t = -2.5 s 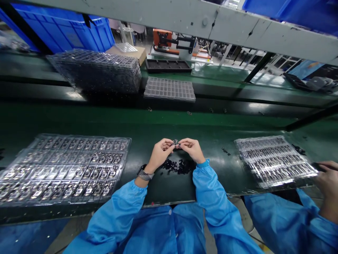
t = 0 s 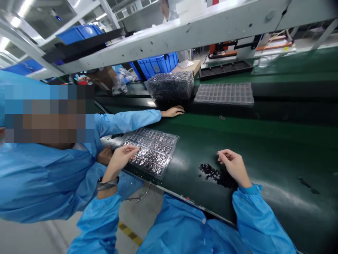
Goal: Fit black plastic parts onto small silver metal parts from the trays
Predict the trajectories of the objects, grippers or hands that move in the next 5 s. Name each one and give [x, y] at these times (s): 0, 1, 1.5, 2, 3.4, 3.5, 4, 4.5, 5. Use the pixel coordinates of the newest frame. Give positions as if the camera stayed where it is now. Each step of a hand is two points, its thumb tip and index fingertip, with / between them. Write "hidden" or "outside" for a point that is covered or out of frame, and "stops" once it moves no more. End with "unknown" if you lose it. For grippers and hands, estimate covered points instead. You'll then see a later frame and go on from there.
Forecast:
small silver metal part: [138, 149] [144, 146] hidden hidden hidden hidden hidden hidden hidden
small silver metal part: [222, 117] [222, 117] [222, 117] hidden [196, 135] [197, 135] [205, 140] [209, 143] [212, 145]
left hand: [142, 150]/[138, 151] [148, 146]/[145, 146] [203, 120]/[200, 120] unknown
right hand: [218, 152]/[218, 156] [214, 159]/[215, 160] [211, 166]/[212, 166] [211, 162]/[212, 162] [215, 164]/[214, 164] [215, 164]/[214, 165] [219, 153]/[222, 155] [218, 154]/[220, 153] [219, 154]/[222, 152]

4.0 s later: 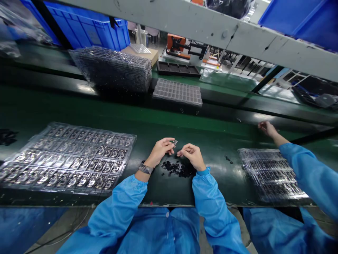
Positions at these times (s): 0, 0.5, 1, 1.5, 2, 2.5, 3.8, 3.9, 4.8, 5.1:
small silver metal part: [175, 143] [178, 144] [180, 146] [182, 147] [182, 148] [183, 149] [184, 150] [184, 150] [78, 158] [92, 153]
left hand: [176, 145]/[175, 140] [177, 148]/[177, 143] [179, 149]/[178, 144] [181, 150]/[180, 146] [181, 151]/[180, 147] [180, 152]/[181, 147] [182, 153]/[182, 148] [183, 154]/[182, 148] [85, 155]/[74, 158] [98, 150]/[90, 153]

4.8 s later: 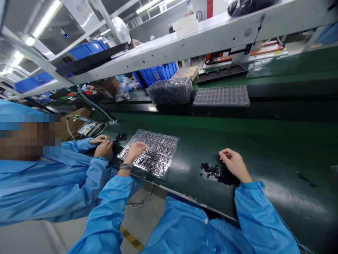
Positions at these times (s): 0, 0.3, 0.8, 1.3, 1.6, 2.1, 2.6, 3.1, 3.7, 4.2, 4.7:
small silver metal part: [147, 148] [154, 147] [157, 142] [154, 144] [155, 141] hidden hidden hidden hidden hidden hidden
small silver metal part: hidden hidden hidden hidden hidden hidden hidden [211, 129] [209, 142] [216, 148] [217, 148]
left hand: [150, 147]/[146, 148] [157, 146]/[153, 147] [159, 142]/[154, 143] [156, 144]/[153, 146] [157, 141]/[154, 144] [193, 119]/[191, 120] [200, 109]/[197, 110] [212, 129]/[208, 129] [210, 143]/[209, 141] [215, 149]/[215, 146] [213, 149]/[217, 148]
right hand: [218, 152]/[220, 156] [220, 152]/[221, 156] [218, 156]/[219, 159] [220, 156]/[220, 159] [220, 157]/[220, 159] [214, 168]/[212, 169] [214, 167]/[213, 166] [217, 168]/[213, 164] [218, 148]/[219, 147] [218, 151]/[219, 150] [216, 150]/[217, 150]

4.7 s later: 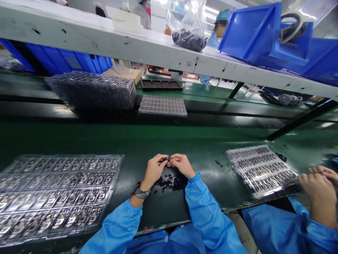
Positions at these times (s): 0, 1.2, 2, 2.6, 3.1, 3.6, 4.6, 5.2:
small silver metal part: [169, 159] [158, 159] [114, 162] [121, 154] hidden hidden hidden hidden
small silver metal part: hidden hidden [169, 124] hidden hidden [166, 124] [155, 152] [159, 153]
left hand: [166, 161]/[169, 159] [154, 165]/[153, 161] [118, 162]/[113, 164] [127, 152]/[117, 155] [170, 121]/[162, 122] [164, 120]/[162, 122] [159, 153]/[159, 151] [160, 154]/[161, 152]
right hand: [169, 161]/[169, 161] [175, 155]/[172, 159] [170, 161]/[170, 164] [169, 168]/[168, 168] [163, 182]/[165, 179] [168, 177]/[167, 176] [170, 173]/[172, 172] [168, 168]/[171, 168]

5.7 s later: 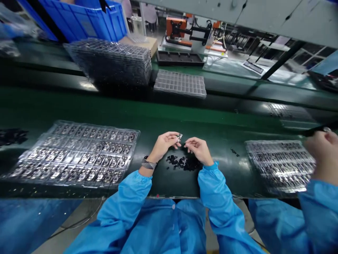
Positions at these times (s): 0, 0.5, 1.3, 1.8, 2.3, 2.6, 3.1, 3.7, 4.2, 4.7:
small silver metal part: [180, 136] [184, 142] [186, 143] [110, 138] [125, 137] [126, 134] hidden hidden hidden hidden
left hand: [180, 139]/[179, 134] [184, 143]/[184, 140] [184, 146]/[185, 142] [117, 136]/[107, 140] [125, 133]/[120, 139] [125, 131]/[119, 138] [126, 137]/[123, 136] [205, 138]/[200, 137] [181, 136]/[177, 137] [182, 138]/[178, 139]
right hand: [185, 144]/[186, 143] [186, 144]/[187, 144] [189, 139]/[188, 138] [188, 141]/[186, 143] [187, 141]/[185, 144] [187, 141]/[185, 144] [179, 155]/[178, 153] [178, 153]/[178, 153] [181, 148]/[178, 147] [181, 146]/[180, 144]

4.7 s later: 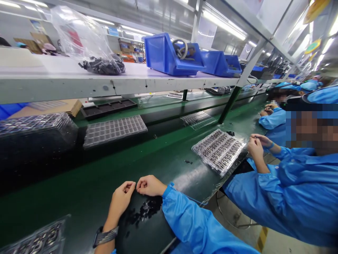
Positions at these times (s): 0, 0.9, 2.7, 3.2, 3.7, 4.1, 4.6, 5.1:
small silver metal part: hidden hidden hidden hidden hidden hidden [164, 146] [148, 172]
left hand: [136, 184]/[135, 186] [138, 181]/[136, 184] [145, 187]/[148, 187] [142, 185]/[145, 187] [141, 189]/[143, 192] [141, 188]/[143, 193] [143, 188]/[145, 190] [143, 187]/[145, 190]
right hand: [139, 193]/[138, 192] [137, 185]/[141, 186] unknown

